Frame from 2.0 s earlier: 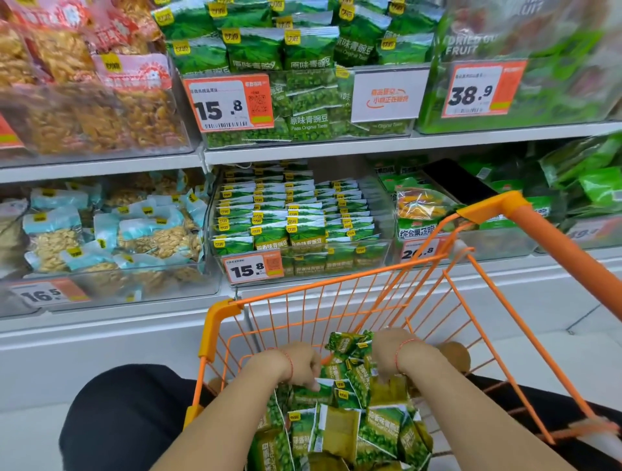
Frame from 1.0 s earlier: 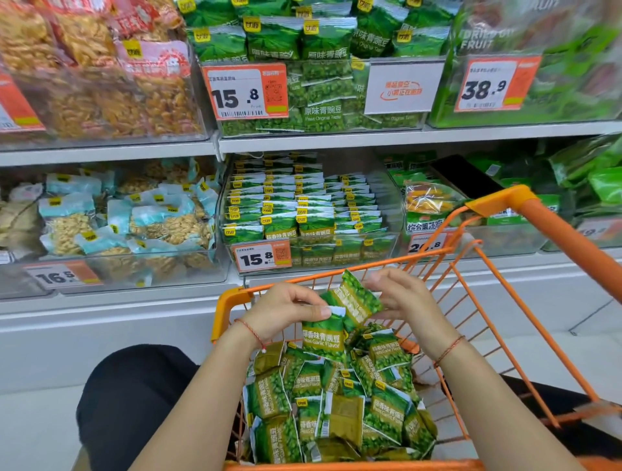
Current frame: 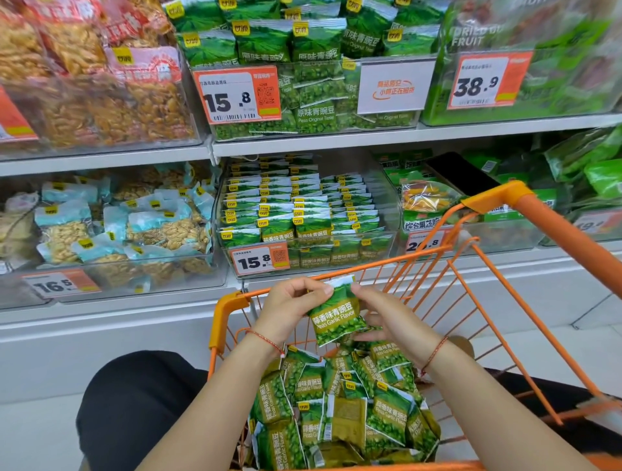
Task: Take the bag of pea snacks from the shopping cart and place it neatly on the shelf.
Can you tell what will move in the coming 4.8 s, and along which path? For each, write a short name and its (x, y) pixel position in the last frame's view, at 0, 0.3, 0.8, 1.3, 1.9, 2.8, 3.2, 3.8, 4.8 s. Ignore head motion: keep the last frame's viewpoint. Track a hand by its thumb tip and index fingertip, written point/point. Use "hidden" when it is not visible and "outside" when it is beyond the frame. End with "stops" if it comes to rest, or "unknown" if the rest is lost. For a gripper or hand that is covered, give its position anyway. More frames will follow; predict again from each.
green garlic pea packet: (335, 312) (351, 311) (377, 289) (395, 288) (374, 287) (360, 280) (355, 274) (360, 272) (333, 171)
green garlic pea packet: (342, 303) hidden hidden hidden hidden (368, 273) (362, 268) hidden hidden
green garlic pea packet: (346, 421) (346, 421) (351, 423) (333, 295) (347, 297) (345, 283) (345, 281) (356, 272) (329, 172)
left hand: (331, 289)/(332, 290) (327, 273)/(333, 274) (349, 429)/(340, 393) (335, 305)/(333, 291) (349, 319)/(340, 298) (359, 287)/(331, 287) (365, 298)/(335, 291) (374, 304)/(351, 278) (317, 202)/(302, 198)
right hand: (344, 285)/(341, 289) (334, 315)/(337, 294) (362, 282)/(382, 265) (384, 281)/(412, 268) (363, 282)/(356, 274) (354, 291)/(357, 271) (352, 284)/(363, 254) (338, 280)/(349, 258) (308, 171)/(335, 171)

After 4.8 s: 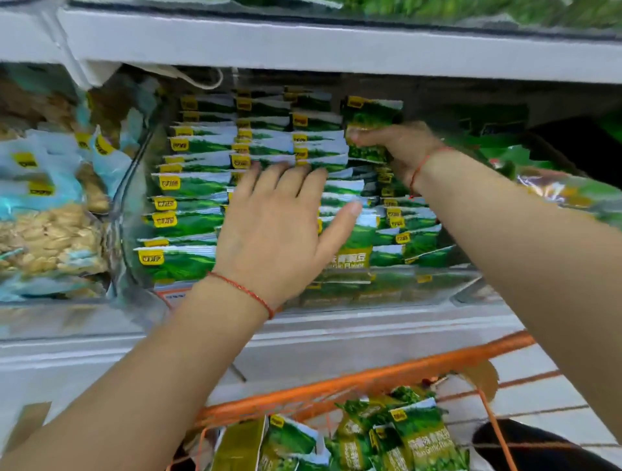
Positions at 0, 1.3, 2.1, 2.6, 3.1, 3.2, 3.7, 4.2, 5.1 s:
green garlic pea packet: (371, 128) (357, 118) (358, 116) (364, 128) stops
green garlic pea packet: (369, 131) (357, 122) (358, 120) (364, 134) stops
green garlic pea packet: hidden hidden hidden hidden hidden hidden outside outside (473, 460)
green garlic pea packet: outside outside outside outside outside outside (286, 443) (329, 369) (390, 339)
left hand: (350, 199)/(313, 178) (350, 196)/(317, 175) (347, 198)/(316, 176) (347, 247)/(335, 207) outside outside unknown
right hand: (330, 125)/(367, 127) (365, 134)/(370, 127) (367, 146)/(383, 88) (407, 174)/(412, 137) outside outside outside (471, 439)/(501, 469) (467, 441)/(457, 431)

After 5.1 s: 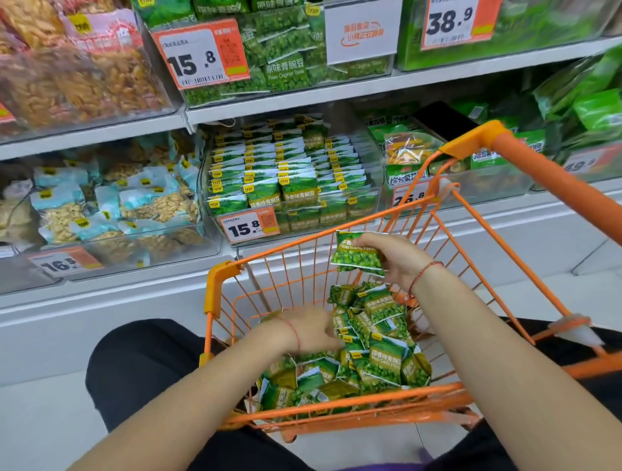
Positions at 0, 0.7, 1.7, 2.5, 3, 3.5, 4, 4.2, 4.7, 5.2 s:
green garlic pea packet: (358, 253) (359, 257) (338, 273) (356, 236) (353, 238) (347, 225) (341, 151) (333, 143) (319, 142) (321, 144)
green garlic pea packet: (356, 256) (355, 262) (341, 279) hidden hidden hidden hidden hidden hidden hidden
green garlic pea packet: hidden (322, 288) (297, 226) (338, 234) (338, 234) (342, 227) (339, 153) (332, 145) (318, 143) (321, 145)
green garlic pea packet: hidden (336, 322) (294, 232) (314, 253) (312, 242) (314, 233) (275, 184) (254, 189) (255, 187) (258, 194)
left hand: (345, 337)/(323, 344) (331, 299)/(323, 293) (309, 226)/(298, 226) (316, 230)/(297, 236) (329, 225)/(326, 233) (322, 219)/(326, 218) (279, 157)/(262, 171) (258, 170)/(257, 179) (258, 175)/(264, 168) (260, 181)/(267, 179)
right hand: (349, 241)/(353, 247) (350, 245)/(361, 247) (329, 270)/(343, 252) (350, 234)/(353, 237) (336, 226)/(339, 221) (336, 216)/(346, 218) (324, 149)/(347, 146) (314, 139)/(342, 137) (309, 140)/(326, 129) (305, 157)/(324, 146)

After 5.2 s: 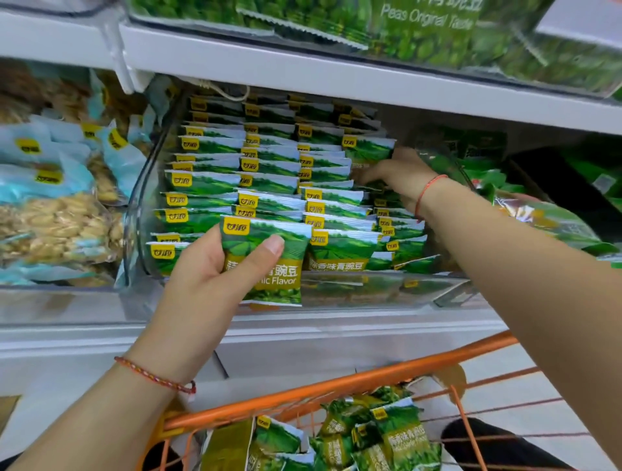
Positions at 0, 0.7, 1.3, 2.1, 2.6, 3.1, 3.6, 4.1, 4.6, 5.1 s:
green garlic pea packet: (265, 261) (267, 265) (273, 250) (373, 176) (372, 173) (372, 179) (385, 197) stops
small bunch of green pea packets: hidden hidden hidden hidden hidden hidden hidden hidden outside (394, 450)
left hand: (279, 242)/(291, 233) (282, 247)/(292, 233) (274, 265)/(283, 228) (262, 258)/(288, 234) (269, 261)/(298, 243) (299, 311)/(321, 293) outside outside outside outside
right hand: (340, 176)/(366, 161) (361, 165)/(368, 149) (346, 175)/(342, 191) (382, 169)/(385, 167) (371, 170)/(388, 142) (382, 197)/(387, 156) (354, 459)/outside outside outside (424, 423)/(422, 431)

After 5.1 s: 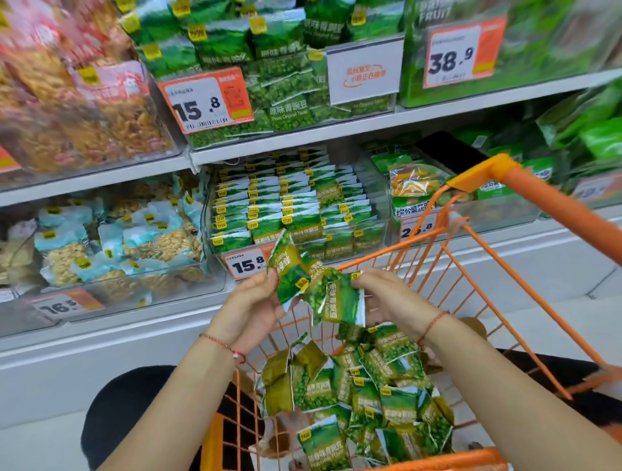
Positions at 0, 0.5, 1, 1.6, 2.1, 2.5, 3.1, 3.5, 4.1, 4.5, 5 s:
green garlic pea packet: (289, 269) (304, 275) (323, 298) (301, 276) (305, 276) (288, 273) (323, 306) (330, 289) (328, 294) stops
small bunch of green pea packets: (335, 296) (344, 301) (348, 323) (340, 288) (343, 300) (346, 286) (351, 296) (350, 281) (344, 289) (342, 285) (338, 293)
left hand: (283, 286)/(297, 276) (302, 288)/(318, 274) (323, 298)/(339, 293) (297, 284)/(317, 273) (303, 281)/(307, 275) (286, 265)/(296, 261) (323, 294)/(320, 282) (324, 279)/(312, 274) (323, 276)/(315, 258) (317, 268)/(312, 256) (302, 267)/(305, 260)
right hand: (347, 281)/(347, 285) (351, 282)/(353, 285) (342, 299)/(342, 303) (349, 280)/(347, 281) (335, 292)/(347, 284) (344, 286)/(364, 277) (339, 296)/(343, 290) (349, 284)/(346, 278) (348, 294)/(350, 272) (344, 285)/(337, 270) (337, 283)/(330, 272)

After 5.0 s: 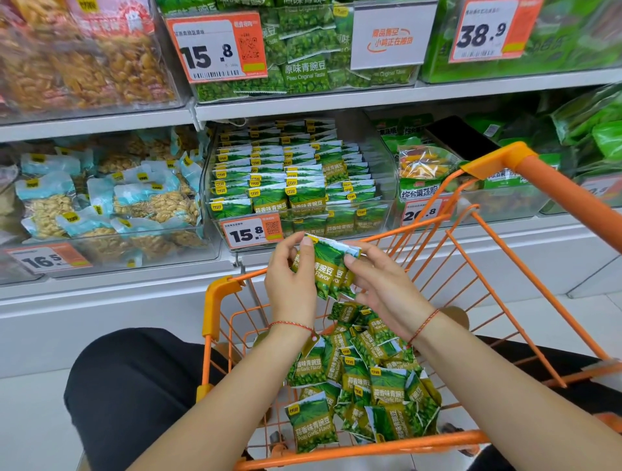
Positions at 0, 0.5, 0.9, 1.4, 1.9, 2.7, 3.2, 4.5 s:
green garlic pea packet: (326, 267) (343, 226) (352, 182) (341, 172) (345, 181) (343, 170) (344, 173) (334, 163)
small bunch of green pea packets: (340, 267) (351, 224) (357, 178) (342, 168) (345, 177) (344, 166) (343, 168) (334, 159)
left hand: (306, 238)/(309, 232) (313, 199)/(330, 220) (317, 153)/(322, 147) (226, 181)/(233, 173) (235, 186)/(246, 179) (238, 189)/(250, 184) (239, 192)/(251, 186) (245, 201)/(256, 194)
right hand: (340, 257)/(335, 246) (328, 229)/(334, 206) (348, 175)/(359, 166) (332, 168)/(346, 157) (328, 187)/(346, 165) (332, 175)/(347, 163) (336, 178)/(355, 150) (328, 157)/(331, 134)

